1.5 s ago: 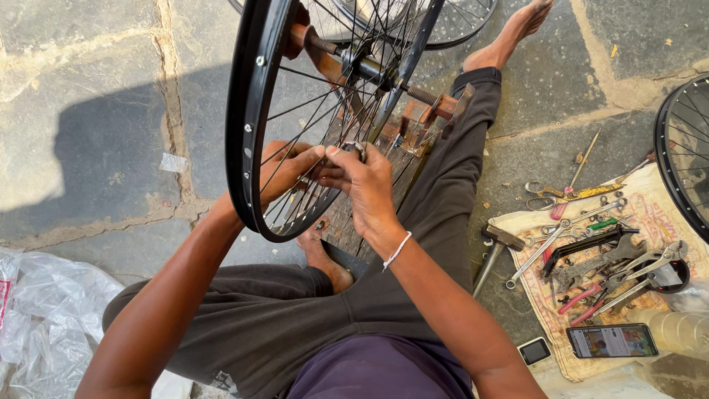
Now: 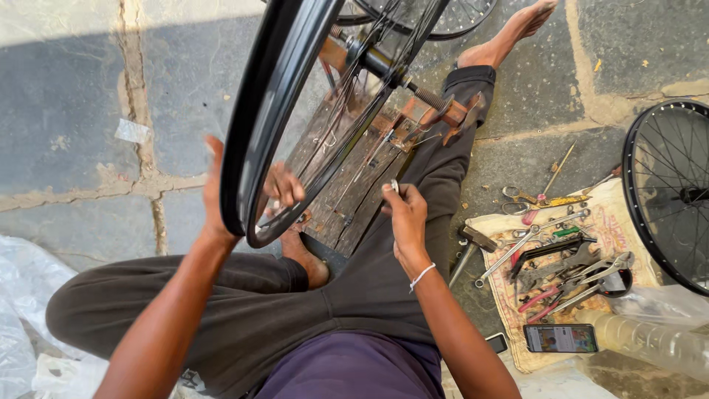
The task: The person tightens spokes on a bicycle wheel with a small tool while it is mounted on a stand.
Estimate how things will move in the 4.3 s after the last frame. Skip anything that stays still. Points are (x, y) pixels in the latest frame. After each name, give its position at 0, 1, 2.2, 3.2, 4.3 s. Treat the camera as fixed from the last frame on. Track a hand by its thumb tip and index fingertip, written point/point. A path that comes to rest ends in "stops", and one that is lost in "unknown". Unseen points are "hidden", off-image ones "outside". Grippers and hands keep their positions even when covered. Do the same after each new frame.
black spoked bicycle wheel: (327, 89) (351, 105) (336, 100) (328, 105) (328, 75)
small round metal spoke key: (393, 187) (337, 189) (298, 223) (297, 227) hidden
left hand: (271, 138)/(278, 139) (307, 165)/(296, 174) (303, 166)/(296, 171) (302, 174)/(298, 171) (253, 221)/(249, 201)
right hand: (387, 183)/(387, 192) (333, 202)/(338, 188) (294, 221)/(302, 221) (290, 226)/(301, 225) (280, 226)/(263, 189)

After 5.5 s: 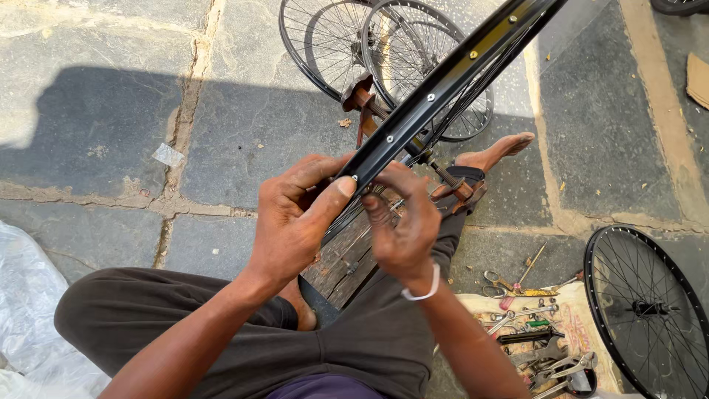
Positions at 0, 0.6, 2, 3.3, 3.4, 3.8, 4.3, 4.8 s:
black spoked bicycle wheel: (432, 111) (434, 122) (449, 128) (423, 147) (423, 149) (427, 149) (436, 141) (438, 126)
left hand: (345, 189)/(356, 165) (344, 201)/(352, 184) (389, 215)/(374, 155) (345, 226)/(325, 165) (343, 228)/(327, 170) (352, 234)/(341, 195) (378, 229)/(376, 181) (381, 207)/(362, 162)
right hand: (360, 190)/(375, 161) (373, 183)/(388, 168) (364, 188)/(385, 162) (371, 210)/(385, 172) (369, 227)/(372, 177) (369, 224)/(357, 185) (368, 212)/(386, 192) (373, 174)/(395, 163)

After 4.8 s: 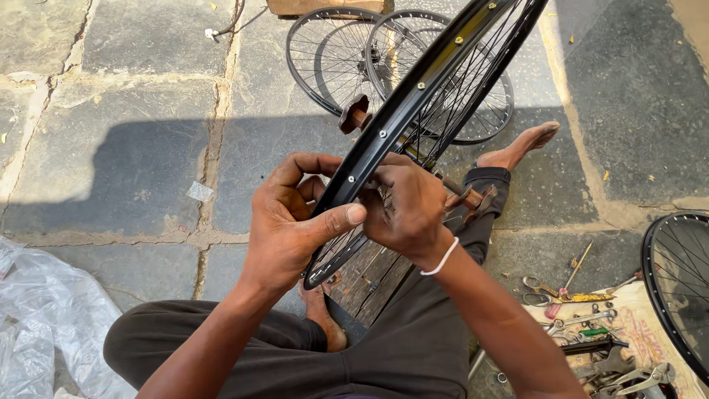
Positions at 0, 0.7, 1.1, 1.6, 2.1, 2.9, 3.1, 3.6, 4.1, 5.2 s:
black spoked bicycle wheel: (410, 122) (364, 177) (357, 195) (355, 198) (359, 199) (362, 174) (358, 192) (369, 189) (397, 166) (353, 203)
small round metal spoke key: hidden (419, 246) hidden hidden hidden hidden hidden (386, 264) hidden hidden
left hand: (359, 213)/(342, 169) (261, 245)/(297, 244) (290, 261)/(296, 262) (334, 283)/(327, 271) (331, 281)/(322, 267) (357, 218)/(330, 182) (322, 271)/(312, 259) (313, 288)/(305, 274) (340, 282)/(310, 226) (313, 282)/(306, 223)
right hand: (360, 179)/(377, 165) (419, 241)/(409, 249) (357, 259)/(376, 280) (356, 259)/(378, 284) (357, 262)/(378, 288) (365, 266)/(381, 284) (359, 263)/(380, 287) (368, 263)/(385, 270) (347, 280)/(333, 219) (343, 244)/(320, 192)

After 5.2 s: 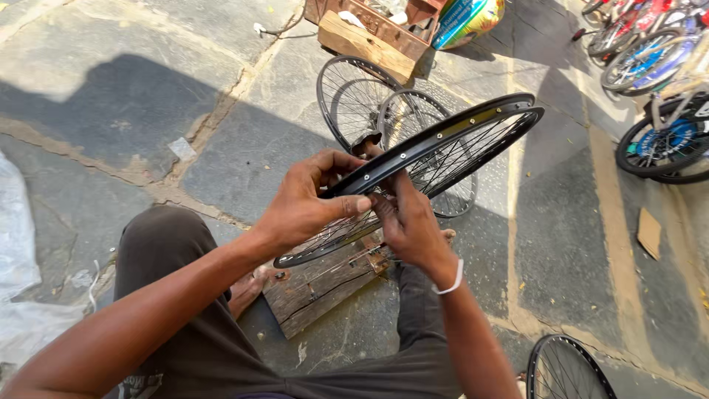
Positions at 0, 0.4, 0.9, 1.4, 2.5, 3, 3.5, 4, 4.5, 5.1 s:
black spoked bicycle wheel: (415, 166) (427, 156) (435, 156) (456, 159) (468, 167) (449, 158) (445, 152) (456, 156) (411, 186) (413, 202)
small round metal spoke key: hidden (394, 204) (382, 190) (420, 205) hidden (405, 162) (405, 202) (405, 232) (406, 256) (336, 295)
left hand: (367, 205)/(361, 171) (383, 212)/(370, 174) (387, 211)/(379, 173) (382, 216)/(380, 175) (402, 207)/(400, 170) (400, 207)/(395, 166) (402, 198)/(405, 161) (424, 195)/(419, 154) (262, 205)/(282, 227) (312, 242)/(288, 242)
right hand: (376, 199)/(378, 156) (372, 192)/(386, 169) (386, 201)/(395, 191) (424, 206)/(436, 192) (395, 182)/(418, 179) (398, 182)/(422, 170) (399, 185)/(418, 162) (411, 181)/(423, 173) (408, 260)/(404, 259) (338, 297)/(330, 297)

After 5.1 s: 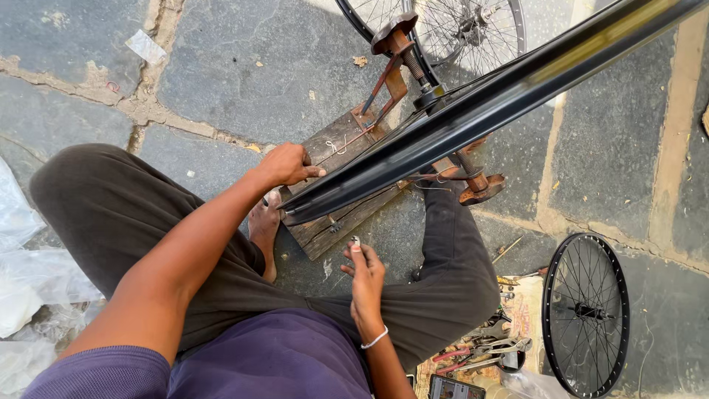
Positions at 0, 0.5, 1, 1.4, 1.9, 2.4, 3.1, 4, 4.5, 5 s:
black spoked bicycle wheel: (454, 122) (456, 126) (459, 129) (456, 131) (444, 137) (425, 140) (430, 140) (412, 141) (441, 136) (519, 135)
small round metal spoke key: (354, 243) (298, 231) (300, 235) (305, 247) (302, 245) (300, 233) (303, 248) (295, 232) (351, 212) hidden
left hand: (325, 175)/(298, 173) (327, 175)/(296, 176) (328, 175)/(296, 179) (326, 176)/(297, 178) (319, 176)/(301, 177) (317, 173)/(305, 174) (314, 174)/(299, 176) (317, 172)/(292, 177) (323, 127)/(321, 128) (358, 225)/(352, 215)
right hand: (357, 246)/(348, 244) (279, 229)/(300, 217) (288, 219)/(297, 217) (284, 236)/(307, 246) (285, 224)/(307, 246) (295, 224)/(303, 213) (284, 232)/(309, 250) (292, 224)/(298, 216) (340, 220)/(355, 200) (363, 243)/(374, 189)

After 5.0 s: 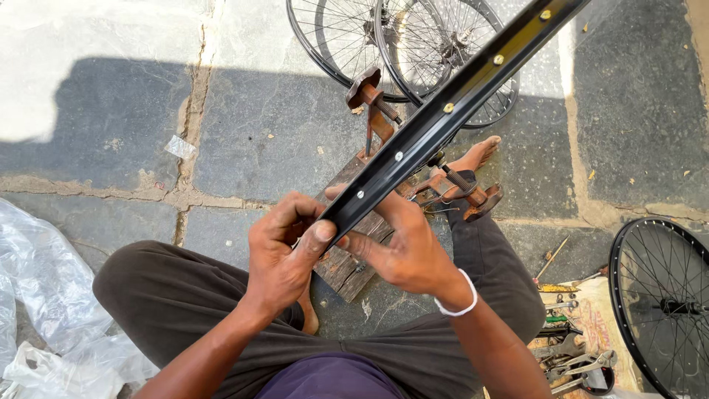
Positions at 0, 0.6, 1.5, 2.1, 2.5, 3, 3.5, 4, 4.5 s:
black spoked bicycle wheel: (443, 122) (437, 115) (468, 128) (392, 159) (379, 174) (377, 174) (387, 166) (391, 166) (374, 172)
left hand: (329, 228)/(331, 224) (334, 213)/(349, 180) (374, 191)/(364, 185) (278, 222)/(304, 228) (293, 254)/(295, 244) (325, 265)/(320, 260) (321, 263)/(304, 245) (342, 250)/(326, 226) (325, 262)/(318, 256)
right hand: (338, 242)/(334, 196) (360, 223)/(379, 182) (374, 195)/(387, 169) (399, 245)/(394, 247) (352, 234)/(370, 256) stops

